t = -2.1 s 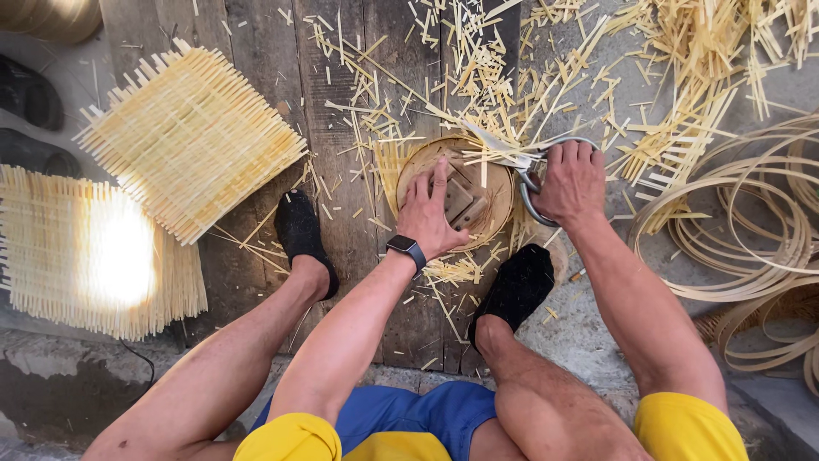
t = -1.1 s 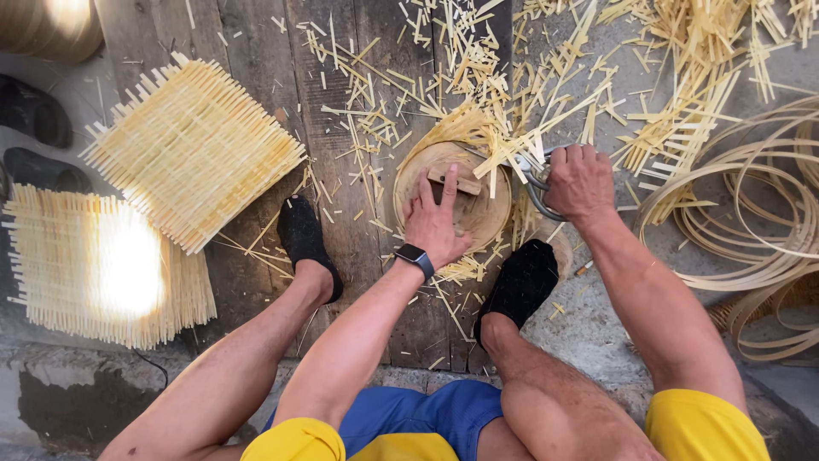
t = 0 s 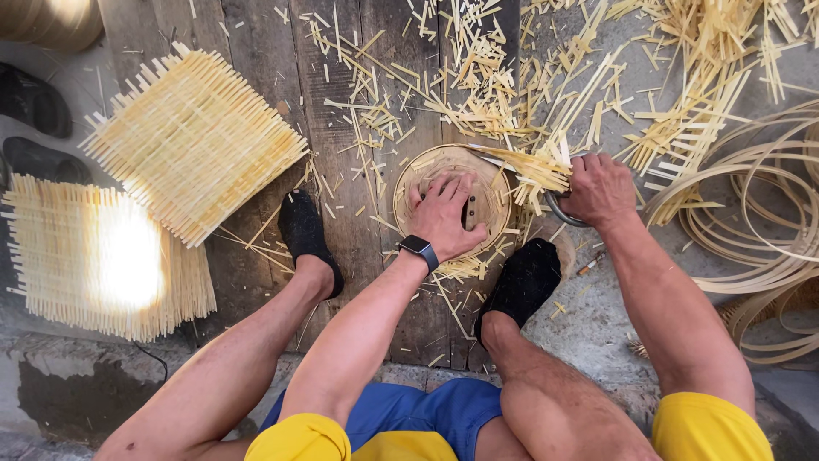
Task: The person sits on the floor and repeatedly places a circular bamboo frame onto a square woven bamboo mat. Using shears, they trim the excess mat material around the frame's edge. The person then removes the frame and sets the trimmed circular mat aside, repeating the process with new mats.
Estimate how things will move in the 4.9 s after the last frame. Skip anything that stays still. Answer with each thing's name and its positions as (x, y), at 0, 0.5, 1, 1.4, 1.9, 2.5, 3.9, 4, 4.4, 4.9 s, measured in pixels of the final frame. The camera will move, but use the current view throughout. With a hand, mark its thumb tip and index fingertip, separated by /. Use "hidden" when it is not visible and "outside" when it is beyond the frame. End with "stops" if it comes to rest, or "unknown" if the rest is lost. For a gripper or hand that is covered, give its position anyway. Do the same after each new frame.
metal shears: (543, 181) (543, 181) (543, 174) (610, 125) (613, 131) stops
round wooden mold with block handle: (452, 201) (449, 202) (451, 205) (462, 207) (470, 213) (456, 220) (460, 193) (460, 196) (483, 208) (480, 199)
round woven bamboo mat with rim: (422, 158) (422, 159) (425, 162) (510, 188) (463, 260) (456, 272) (465, 250) (465, 253) (478, 187) (471, 168)
left hand: (480, 229)/(469, 173) (470, 235)/(473, 183) (467, 243)/(479, 194) (477, 170)/(471, 139) (494, 174)/(492, 163) (416, 190)/(407, 187) (429, 231)/(438, 232) (425, 230)/(433, 228) (462, 233)/(448, 193) (434, 181)/(442, 169)
right hand: (554, 190)/(577, 168) (557, 190)/(574, 177) (555, 178)/(577, 177) (585, 171)/(618, 153) (509, 205)/(516, 205) (497, 225)/(519, 220) (497, 230)/(495, 231) (498, 228)/(497, 231) (501, 210)/(488, 197) (500, 216)/(492, 197)

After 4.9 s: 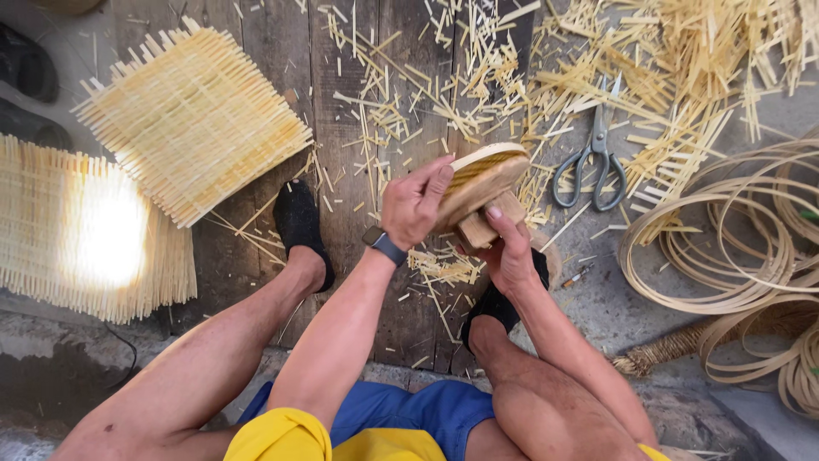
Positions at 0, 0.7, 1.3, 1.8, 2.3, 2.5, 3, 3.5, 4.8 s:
round wooden mold with block handle: (481, 195) (554, 216) (452, 199) (441, 196) (441, 196) hidden hidden hidden hidden
round woven bamboo mat with rim: (473, 165) outside hidden hidden hidden hidden hidden hidden hidden
square woven bamboo mat: (195, 122) (195, 122) (195, 122) (202, 127) (298, 61) (452, 192) (448, 186) (436, 179) (449, 179)
thin bamboo hoop: hidden hidden hidden hidden hidden hidden hidden (748, 253) (471, 211)
left hand: (436, 174)/(442, 164) (367, 93)/(373, 94) (408, 178)/(401, 164) (258, 182)/(233, 159) (319, 176)/(327, 157) (423, 270)/(441, 248) (387, 190)/(380, 182) (386, 187)/(364, 169) (368, 148)/(381, 158)
right hand: (497, 213)/(488, 196) (592, 232)/(568, 205) (512, 206)/(492, 202) (512, 231)/(495, 236) (549, 210)/(522, 208) (518, 204)/(513, 195) (496, 201)/(506, 188) (633, 220)/(659, 222) (558, 126)/(575, 176)

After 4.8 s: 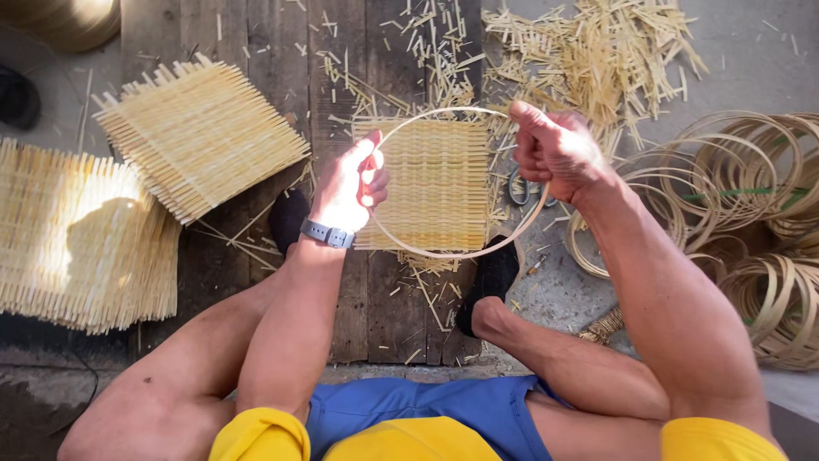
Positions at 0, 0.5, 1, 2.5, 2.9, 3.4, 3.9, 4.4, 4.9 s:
square woven bamboo mat: (422, 183) (422, 183) (422, 183) (422, 183) (422, 183) (422, 183) (426, 166) (437, 161) (425, 180)
thin bamboo hoop: (458, 182) (428, 114) (429, 181) (424, 190) (423, 189) (423, 193) (424, 178) (432, 173) (426, 182)
left hand: (370, 137)/(379, 147) (441, 162)/(446, 169) (360, 131)/(379, 151) (373, 187)/(364, 183) (372, 188)/(365, 186) (370, 190)/(363, 187) (416, 134)/(414, 125) (418, 130)/(416, 131) (420, 128)/(417, 133)
right hand: (520, 106)/(534, 146) (492, 114)/(477, 132) (505, 125)/(489, 150) (474, 181)/(481, 176) (472, 181)/(479, 177) (472, 184)/(477, 180) (391, 237)/(385, 197) (394, 228)/(390, 196) (434, 128)/(433, 122)

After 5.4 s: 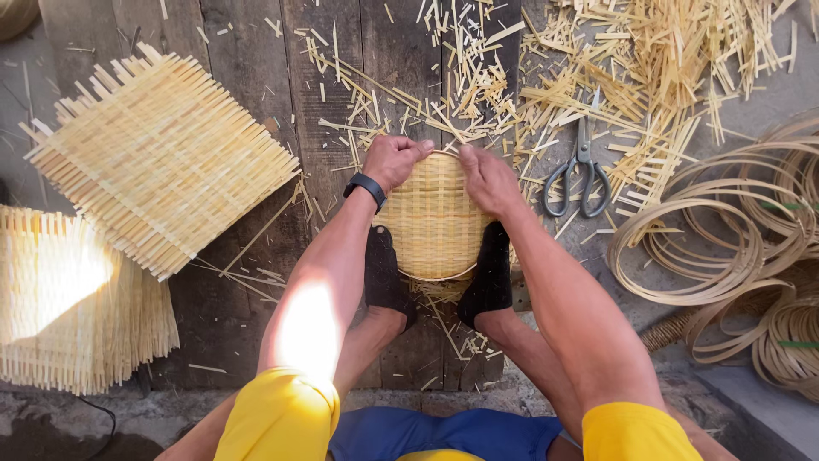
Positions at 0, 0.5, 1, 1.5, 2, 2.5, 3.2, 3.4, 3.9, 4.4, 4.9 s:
metal shears: (582, 156) (582, 156) (582, 156) (582, 156) (582, 156) (569, 169) (543, 244) (519, 222) (520, 212) (526, 207) (529, 206)
round wooden mold with block handle: hidden hidden hidden hidden (437, 227) (420, 216) (427, 216) (436, 222) (439, 224) stops
square woven bamboo mat: (435, 215) (432, 217) (435, 230) (435, 229) (481, 187) (480, 194) (482, 245) (496, 251) (496, 258) (467, 287) (382, 224)
left hand: (432, 145)/(423, 157) (427, 149)/(417, 154) (388, 184)/(383, 191) (433, 189)/(404, 152) (413, 260)/(428, 255) (453, 225)/(380, 195) (454, 234)/(410, 180) (463, 237)/(417, 189) (463, 248)/(428, 187) (451, 264)/(449, 194) (464, 255)/(430, 191)
right hand: (459, 142)/(467, 166) (453, 142)/(462, 157) (396, 168)/(425, 166) (539, 161)/(543, 170) (583, 237)/(590, 232) (550, 207)/(577, 193) (525, 253)/(548, 241) (513, 240)/(540, 224) (527, 216)/(542, 210) (535, 211)/(545, 205) (535, 211)/(544, 204)

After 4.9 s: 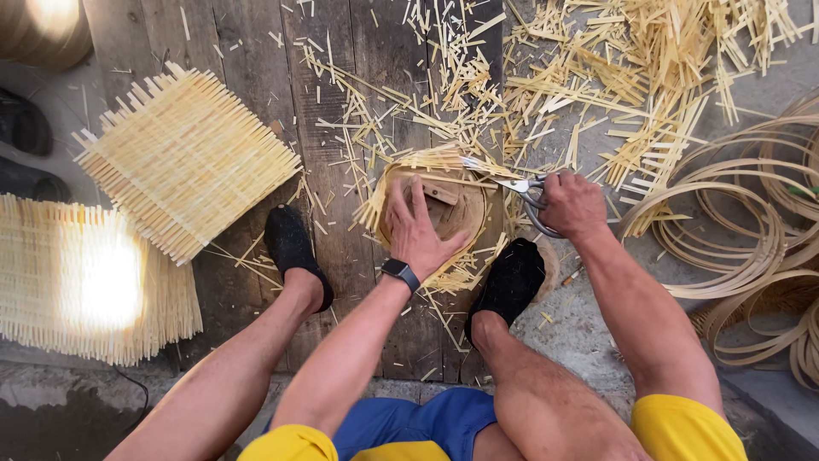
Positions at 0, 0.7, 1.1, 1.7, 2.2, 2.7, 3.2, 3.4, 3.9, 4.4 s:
metal shears: (527, 187) (505, 176) (508, 176) (505, 179) (506, 180) (510, 182) (517, 182) (511, 182) (507, 178) (583, 147)
square woven bamboo mat: (380, 205) (401, 172) (376, 222) (370, 192) (382, 165) (424, 145) (458, 148) (411, 165) (410, 168) (486, 187)
left hand: (463, 236)/(421, 172) (426, 239)/(450, 183) (466, 226)/(408, 176) (446, 244)/(427, 169) (444, 243)/(432, 173) (451, 239)/(448, 180) (453, 237)/(438, 177) (472, 219)/(431, 172) (464, 242)/(460, 184) (454, 195)/(442, 152)
right hand: (542, 194)/(552, 187) (522, 193)/(539, 178) (517, 200)/(538, 174) (529, 190)/(538, 182) (525, 188)/(536, 176) (528, 185)/(539, 174) (538, 189)/(546, 178) (522, 195)/(540, 172) (530, 195)/(545, 170) (558, 184)/(599, 168)

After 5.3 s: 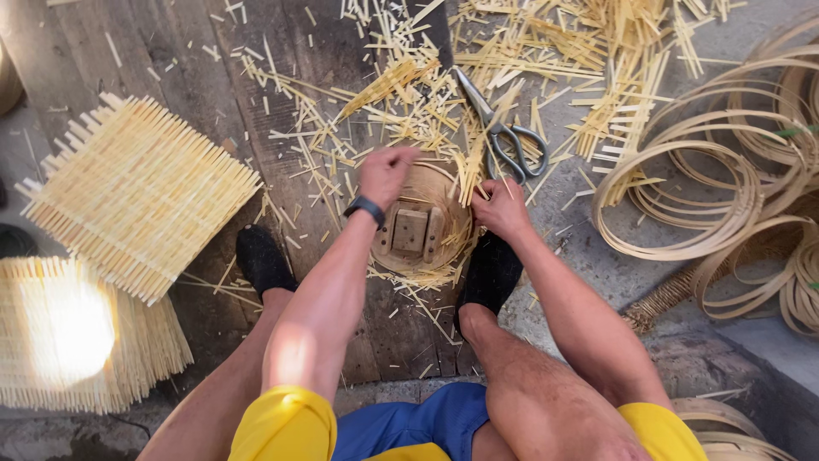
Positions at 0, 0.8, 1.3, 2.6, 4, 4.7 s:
round wooden mold with block handle: (417, 220) (384, 198) (380, 191) (376, 150) (454, 217) (393, 195)
square woven bamboo mat: (435, 170) (376, 149) (374, 141) (365, 104) outside hidden
thin bamboo hoop: (417, 218) (387, 198) (385, 192) (376, 148) outside hidden
left hand: (411, 154)/(407, 146) (337, 184)/(343, 184) (360, 217)/(369, 200) (369, 185)/(373, 190) (386, 194)/(396, 205) (225, 236)/(179, 203)
right hand: (462, 193)/(469, 194) (454, 197)/(462, 187) (438, 211)/(437, 217) (393, 224)/(432, 147) (486, 225)/(465, 203) (468, 204)/(446, 218)

